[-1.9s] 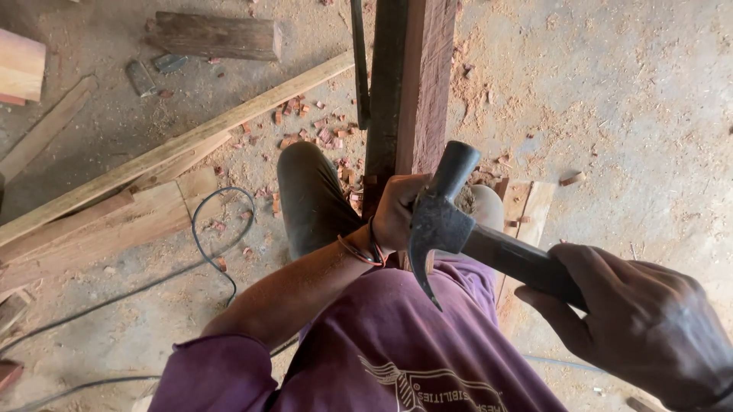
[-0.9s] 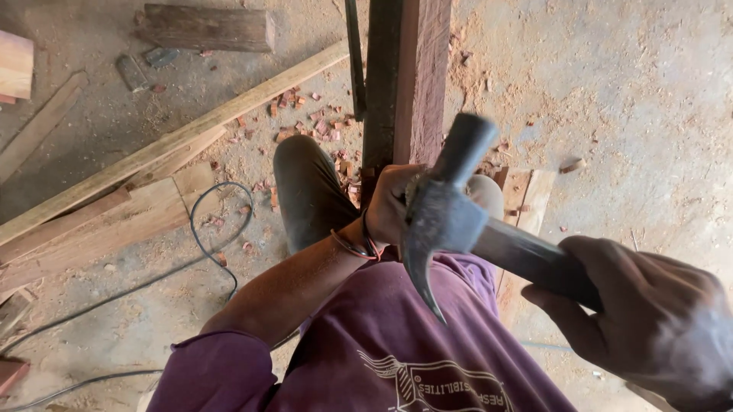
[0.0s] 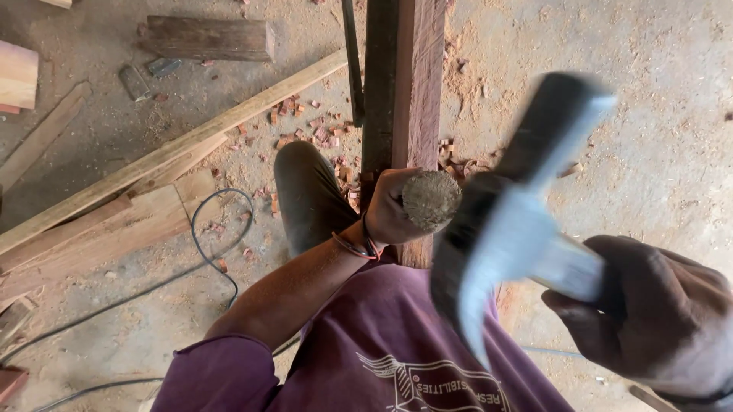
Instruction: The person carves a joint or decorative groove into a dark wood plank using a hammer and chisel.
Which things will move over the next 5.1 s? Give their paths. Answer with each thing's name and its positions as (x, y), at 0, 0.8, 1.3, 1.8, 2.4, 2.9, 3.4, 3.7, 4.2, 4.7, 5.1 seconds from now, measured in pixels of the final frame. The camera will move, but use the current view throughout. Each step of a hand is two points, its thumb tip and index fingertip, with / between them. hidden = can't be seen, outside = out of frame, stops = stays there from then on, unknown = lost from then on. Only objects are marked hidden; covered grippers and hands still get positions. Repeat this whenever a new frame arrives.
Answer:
claw hammer: (544, 254) (481, 224) (477, 225) (486, 223) (531, 235) (497, 240) (478, 232) (483, 230) (528, 270) (519, 253) (595, 282)
wooden-handled chisel: (429, 200) hidden hidden hidden (425, 206) (339, 199) (329, 208) (353, 200) (336, 159) (222, 200) (528, 267)
left hand: (442, 226)/(432, 171) (455, 225)/(447, 211) (449, 226)/(448, 207) (453, 223)/(450, 207) (436, 228)/(434, 186) (368, 211)/(358, 175) (344, 224)/(349, 228) (377, 216)/(403, 218) (358, 199)/(364, 192) (219, 216)/(246, 183) (549, 289)/(555, 295)
right hand: (544, 290)/(580, 249) (519, 284)/(545, 260) (498, 277)/(528, 248) (507, 282)/(533, 253) (522, 285)/(552, 258) (499, 271)/(499, 288) (481, 264)/(488, 273) (486, 261)/(485, 269) (524, 274)/(525, 279) (502, 290)/(506, 293) (569, 231)/(532, 214)

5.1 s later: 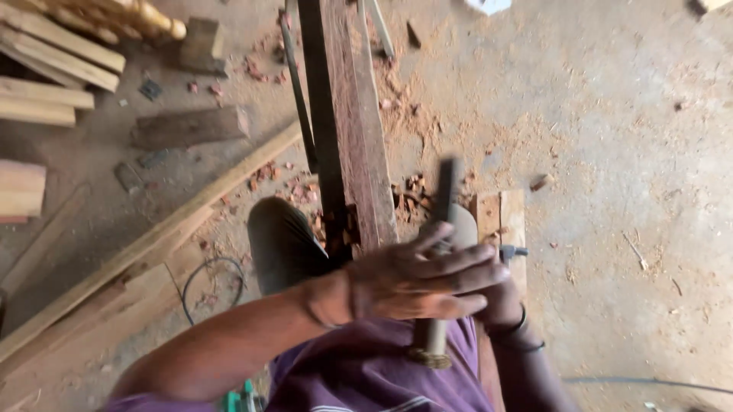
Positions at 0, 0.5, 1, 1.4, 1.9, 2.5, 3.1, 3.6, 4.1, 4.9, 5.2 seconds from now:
wooden-handled chisel: (439, 265) (471, 253) (408, 247) (398, 241) (391, 242) (376, 238) (361, 218) (370, 238) (397, 233) (415, 217) (431, 209)
dark reddish wood plank with groove: (355, 132) (335, 83) (337, 75) (340, 95) (343, 104) (343, 97) (334, 97) (339, 111) (344, 127) (340, 152) (346, 160)
left hand: (461, 283)/(464, 286) (345, 247)/(334, 222) (373, 215)/(355, 221) (337, 221)/(325, 227) (324, 252)/(324, 227) (324, 232)/(362, 232) (327, 223)/(347, 223) (322, 246)/(326, 246) (302, 238)/(316, 247) (289, 238)/(296, 262) (301, 241)/(296, 261)
right hand: (489, 231)/(457, 221) (467, 241)/(459, 240) (390, 251)/(396, 246) (365, 252)/(392, 238) (358, 257)/(379, 242) (350, 250)/(362, 241) (333, 224)/(346, 206) (344, 250)/(351, 241) (374, 237)/(378, 231) (395, 213)/(390, 217) (419, 197)/(412, 199)

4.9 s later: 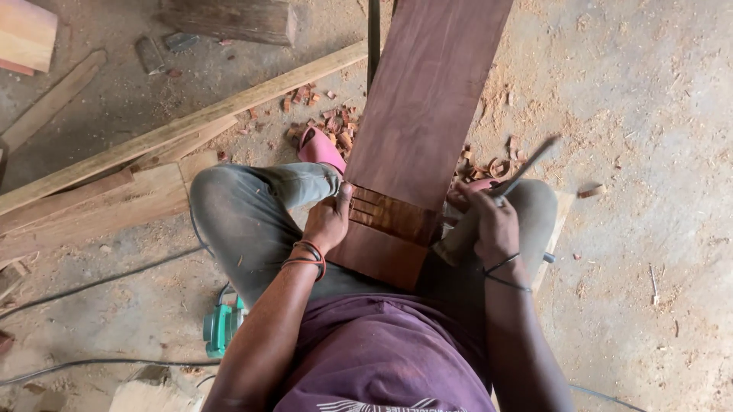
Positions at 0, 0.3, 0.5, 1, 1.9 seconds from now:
wooden-handled chisel: (495, 199) (511, 193) (509, 184) (504, 173) (486, 165)
dark reddish wood plank with groove: (421, 103) (427, 114) (432, 114) (434, 118) (416, 124)
left hand: (348, 186)/(345, 211) (361, 193)/(346, 210) (360, 197)/(351, 202) (369, 173)/(362, 174) (378, 190)/(345, 210)
right hand: (474, 190)/(465, 192) (502, 177)/(490, 177) (497, 173)/(489, 175) (482, 168)/(479, 168) (462, 162)/(458, 166)

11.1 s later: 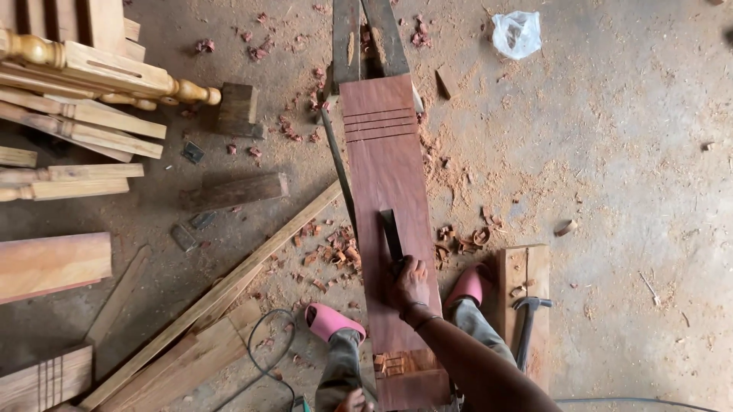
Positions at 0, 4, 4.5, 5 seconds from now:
wooden-handled chisel: (399, 261) hidden hidden (490, 290)
right hand: (389, 268)/(404, 261) outside (576, 407)/(564, 379) outside

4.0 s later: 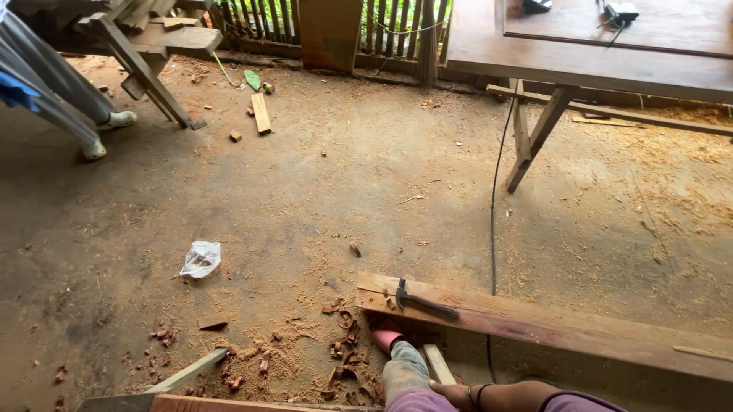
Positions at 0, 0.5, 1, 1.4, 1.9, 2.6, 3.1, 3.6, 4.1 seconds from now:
wooden-handled chisel: hidden hidden outside outside outside (303, 401) (345, 352) (380, 312) (375, 312)
dark reddish wood plank with groove: (246, 405) (246, 405) (246, 405) (246, 405) outside outside outside stops
right hand: (427, 379)/(443, 383) (385, 375)/(380, 357) outside outside outside outside/(303, 409) (338, 364)/(334, 363) (375, 314)/(374, 314) (371, 316)/(370, 316)

